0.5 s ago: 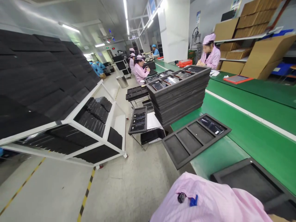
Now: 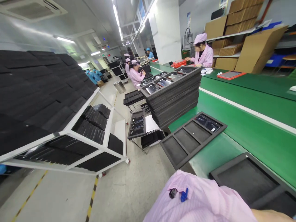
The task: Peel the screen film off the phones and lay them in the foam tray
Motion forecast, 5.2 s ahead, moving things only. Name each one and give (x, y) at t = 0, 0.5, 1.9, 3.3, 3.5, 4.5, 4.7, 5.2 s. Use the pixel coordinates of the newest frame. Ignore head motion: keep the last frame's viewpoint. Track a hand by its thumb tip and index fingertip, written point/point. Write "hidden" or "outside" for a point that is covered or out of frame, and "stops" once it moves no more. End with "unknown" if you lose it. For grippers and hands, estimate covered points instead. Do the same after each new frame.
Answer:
blue smartphone: hidden outside outside (276, 215) (294, 216) outside outside outside

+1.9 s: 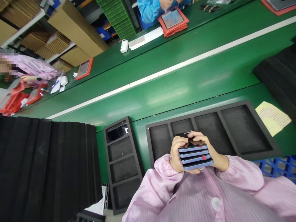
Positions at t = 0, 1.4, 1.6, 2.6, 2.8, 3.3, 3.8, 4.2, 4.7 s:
blue smartphone: (198, 165) (192, 142) (194, 133) (195, 160) (195, 162) stops
blue smartphone: (197, 160) (189, 142) (191, 134) (194, 156) (194, 158) stops
blue smartphone: (195, 155) (187, 143) (188, 135) (193, 153) (193, 154) stops
blue smartphone: (192, 144) (183, 144) (184, 137) (189, 142) stops
left hand: (202, 169)/(183, 141) (186, 121)/(187, 117) (188, 121)/(187, 116) (189, 149)/(185, 144) (189, 150)/(185, 145) (187, 149)/(185, 144) (188, 147)/(185, 145) (189, 150)/(185, 146) (190, 153)/(185, 146)
right hand: (192, 156)/(193, 142) (199, 150)/(184, 152) (196, 156)/(189, 160) (195, 164)/(194, 148) (196, 165)/(194, 150) (196, 166)/(194, 150) (196, 166)/(194, 149) (196, 168)/(194, 151) (197, 168)/(195, 151)

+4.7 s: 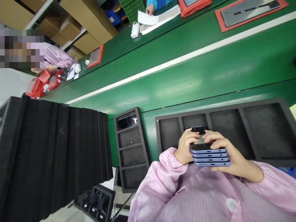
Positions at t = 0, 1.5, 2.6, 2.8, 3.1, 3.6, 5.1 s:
blue smartphone: (212, 163) (207, 140) (208, 140) (209, 141) (210, 142) (217, 139) hidden
blue smartphone: (211, 159) (203, 140) (204, 141) (205, 141) (206, 142) (213, 140) hidden
blue smartphone: (210, 155) (200, 140) (200, 140) (201, 141) (202, 142) (209, 141) hidden
blue smartphone: (204, 141) (195, 140) (196, 140) (196, 141) (197, 141) (201, 139) outside
left hand: (204, 150)/(199, 143) (199, 130)/(190, 137) (200, 122)/(192, 132) (201, 122)/(193, 132) (204, 126)/(193, 132) (218, 167)/(204, 154) unknown
right hand: (213, 168)/(212, 151) (203, 132)/(210, 137) (202, 124)/(206, 131) (199, 124)/(207, 132) (197, 127)/(211, 133) (196, 131)/(206, 112) unknown

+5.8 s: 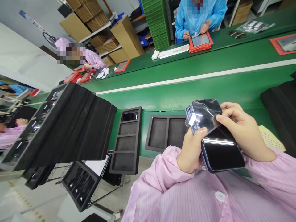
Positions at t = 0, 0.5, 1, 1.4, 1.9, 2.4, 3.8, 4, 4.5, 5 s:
blue smartphone: hidden hidden hidden (196, 149) hidden hidden hidden (185, 139) hidden hidden
blue smartphone: hidden hidden hidden hidden hidden hidden hidden (183, 138) (192, 148) (206, 153)
blue smartphone: hidden hidden hidden (196, 146) (228, 162) (215, 147) (197, 139) (198, 138) (207, 140) (194, 123)
blue smartphone: (216, 136) (209, 153) (208, 144) (240, 139) (232, 141) (223, 142) stops
left hand: (209, 129)/(209, 124) (192, 137)/(203, 142) (193, 137)/(203, 139) (196, 147)/(198, 139) (224, 167)/(223, 149) (212, 163)/(215, 152) unknown
right hand: (216, 115)/(223, 123) (210, 131)/(215, 142) (217, 130)/(217, 132) (246, 129)/(245, 128) (243, 123)/(236, 123) (250, 174)/(242, 157) (204, 127)/(206, 121) (205, 128)/(202, 127) (204, 122)/(205, 124) (242, 143)/(238, 150)

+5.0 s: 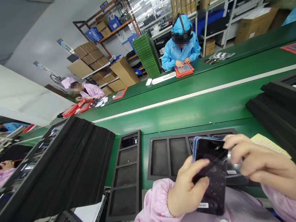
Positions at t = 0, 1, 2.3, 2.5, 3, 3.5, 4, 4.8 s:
blue smartphone: hidden (213, 186) (171, 155) (167, 152) (167, 174) (193, 177) (189, 180) (192, 162)
blue smartphone: (210, 175) (198, 180) (192, 157) (186, 158) (179, 156) (170, 151) stops
left hand: (206, 178)/(207, 159) (189, 172)/(182, 174) (182, 155)/(177, 142) (171, 159)/(168, 150) (160, 173)/(154, 158) (189, 178)/(183, 155) (176, 175)/(169, 171) (186, 160)/(182, 142)
right hand: (235, 160)/(235, 168) (218, 154)/(211, 149) (195, 145)/(199, 144) (187, 151)/(193, 151) (176, 153)/(185, 152) (202, 158)/(202, 165) (217, 163)/(207, 166) (194, 151)/(199, 154)

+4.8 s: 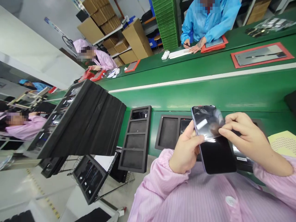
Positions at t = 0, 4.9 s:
blue smartphone: (214, 139) (171, 133)
left hand: (209, 136)/(205, 119) (197, 144)/(190, 132)
right hand: (222, 128)/(222, 134) (216, 142)/(222, 144)

